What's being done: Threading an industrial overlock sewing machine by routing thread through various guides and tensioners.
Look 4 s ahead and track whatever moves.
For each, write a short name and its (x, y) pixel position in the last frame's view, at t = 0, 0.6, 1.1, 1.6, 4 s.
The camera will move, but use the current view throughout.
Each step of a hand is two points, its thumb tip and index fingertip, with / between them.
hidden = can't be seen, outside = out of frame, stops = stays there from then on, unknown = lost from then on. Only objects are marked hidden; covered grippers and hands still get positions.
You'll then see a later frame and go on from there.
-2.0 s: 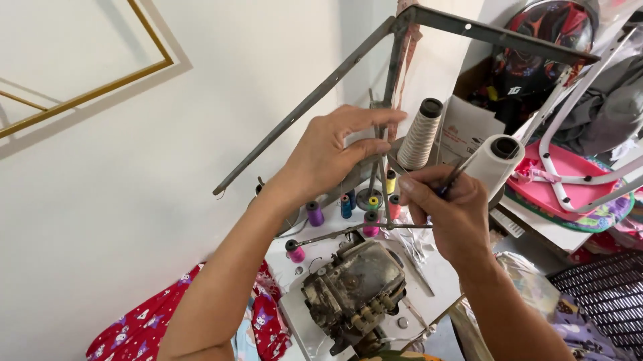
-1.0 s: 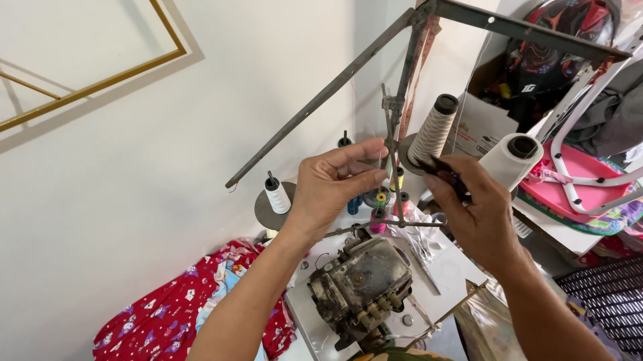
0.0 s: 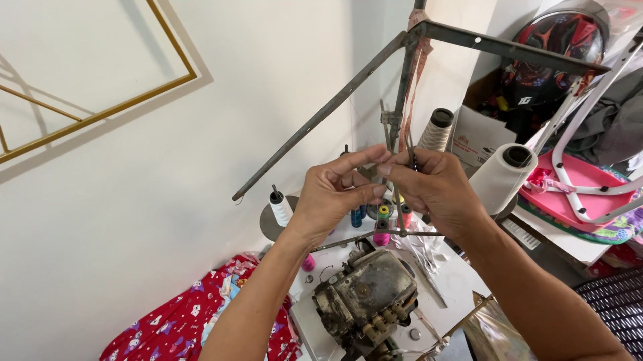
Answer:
blue-handled thread snips: (412, 160) (395, 181) (423, 179) hidden (428, 287)
left hand: (384, 192)/(377, 149) (379, 186)/(374, 142) (386, 179)/(390, 138) (302, 250)/(311, 245) outside
right hand: (384, 169)/(385, 170) (396, 190)/(400, 171) (423, 188)/(431, 176) (516, 276)/(511, 272) (436, 291)/(437, 288)

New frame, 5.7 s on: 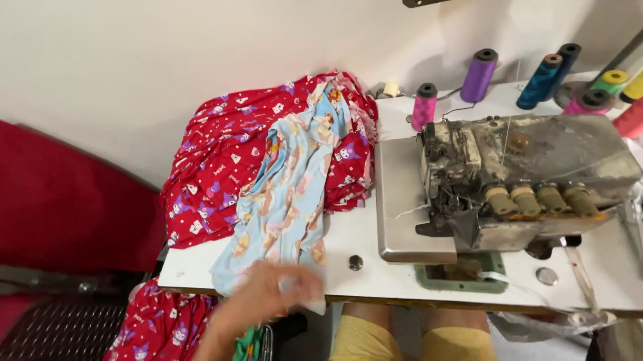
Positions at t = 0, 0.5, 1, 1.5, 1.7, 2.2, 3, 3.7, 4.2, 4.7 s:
metal presser foot arm: (427, 180) (427, 180) (427, 180) (427, 180) (427, 180) (427, 180) (420, 178) (396, 172) (386, 166) (386, 166)
left hand: (318, 288)/(322, 286) (377, 136)/(373, 128) (453, 236)/(427, 221) (436, 240)/(408, 233) (437, 241)/(409, 236) (446, 237)/(417, 241) (431, 235)/(418, 243) (411, 212)/(410, 201) (401, 205)/(405, 196) (398, 210)/(405, 202)

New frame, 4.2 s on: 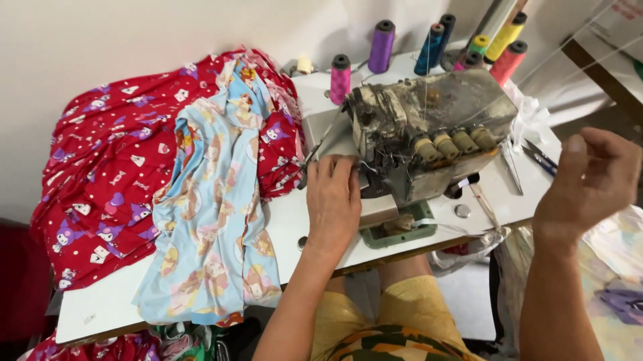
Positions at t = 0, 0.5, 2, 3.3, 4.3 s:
left hand: (350, 168)/(352, 159) (349, 175)/(354, 165) (376, 178)/(375, 169) (377, 173)/(380, 167) (379, 179)/(380, 177)
right hand: (579, 135)/(583, 136) (581, 125)/(590, 123) (494, 120)/(486, 120) (505, 128)/(511, 115) (511, 128)/(514, 109)

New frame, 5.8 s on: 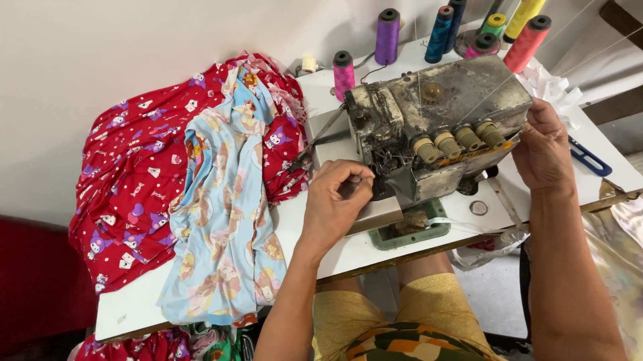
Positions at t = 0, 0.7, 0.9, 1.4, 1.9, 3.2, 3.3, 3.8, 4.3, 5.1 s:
white sewing thread: (375, 178) (369, 181) (365, 185) (366, 189) (379, 203) (391, 193) (390, 195) (384, 192) (402, 239) (384, 214)
left hand: (367, 184)/(374, 181) (358, 179)/(365, 178) (356, 180)/(362, 178) (359, 204)/(365, 199) (368, 220)/(372, 209) (381, 206)/(390, 196) (378, 207)/(389, 198) (370, 204)/(385, 198) (374, 277)/(410, 284) (380, 247)/(360, 238)
right hand: (514, 120)/(517, 101) (513, 122)/(517, 103) (512, 121)/(517, 106) (541, 136)/(539, 134) (392, 207)/(380, 191) (454, 173)/(473, 151) (449, 164)/(466, 141) (440, 156)/(457, 140) (434, 154)/(452, 143) (435, 156)/(440, 146)

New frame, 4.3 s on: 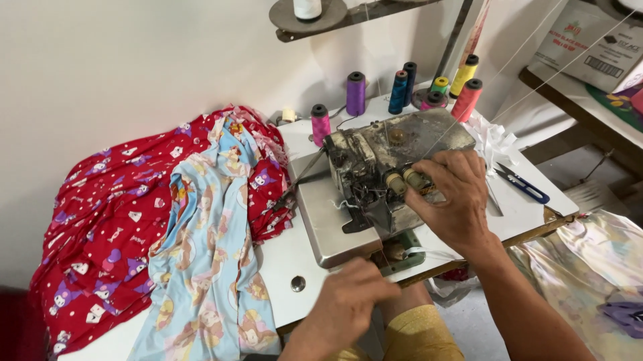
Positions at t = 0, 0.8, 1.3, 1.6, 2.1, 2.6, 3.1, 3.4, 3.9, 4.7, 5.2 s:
white sewing thread: (385, 256) (367, 234) (356, 220) (380, 255) (373, 274) (367, 254) (355, 219) (355, 231) (352, 217) (375, 215) (355, 215)
left hand: (362, 295)/(395, 295) (367, 260)/(349, 255) (347, 230)/(357, 226) (356, 284)/(382, 294) (370, 354)/(386, 348) (357, 220)/(342, 211) (345, 221)/(356, 221) (341, 234)/(356, 237) (338, 220)/(345, 224) (361, 225)/(370, 225) (341, 223)/(352, 222)
right hand: (404, 181)/(417, 171) (405, 183)/(408, 174) (404, 185)/(409, 173) (405, 183)/(412, 172) (407, 183)/(411, 171) (403, 183)/(408, 176) (405, 184)/(410, 173) (408, 184)/(409, 173) (407, 183)/(409, 173) (494, 173)/(504, 167) (488, 222)/(490, 207)

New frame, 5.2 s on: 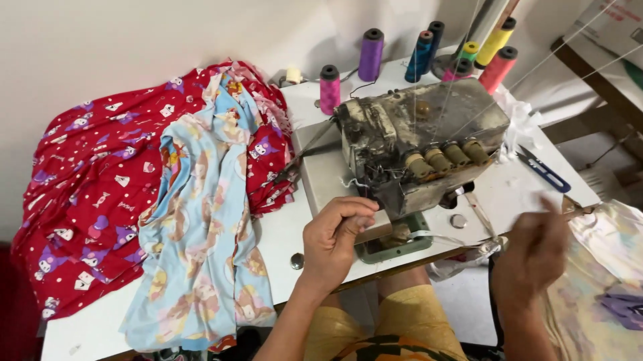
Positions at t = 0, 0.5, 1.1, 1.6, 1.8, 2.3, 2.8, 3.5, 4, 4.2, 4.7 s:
metal tweezers: hidden (387, 208) (397, 190) stops
white sewing thread: (378, 205) (365, 200) (378, 197) stops
left hand: (361, 212)/(374, 212) (350, 211)/(358, 209) (362, 210)/(370, 210) stops
right hand: (523, 217)/(528, 201) (406, 236)/(402, 219) (405, 217)/(404, 204) (401, 216)/(400, 204) (400, 218)/(399, 206) (400, 218)/(399, 206) (399, 217)/(399, 205) (401, 217)/(400, 204) stops

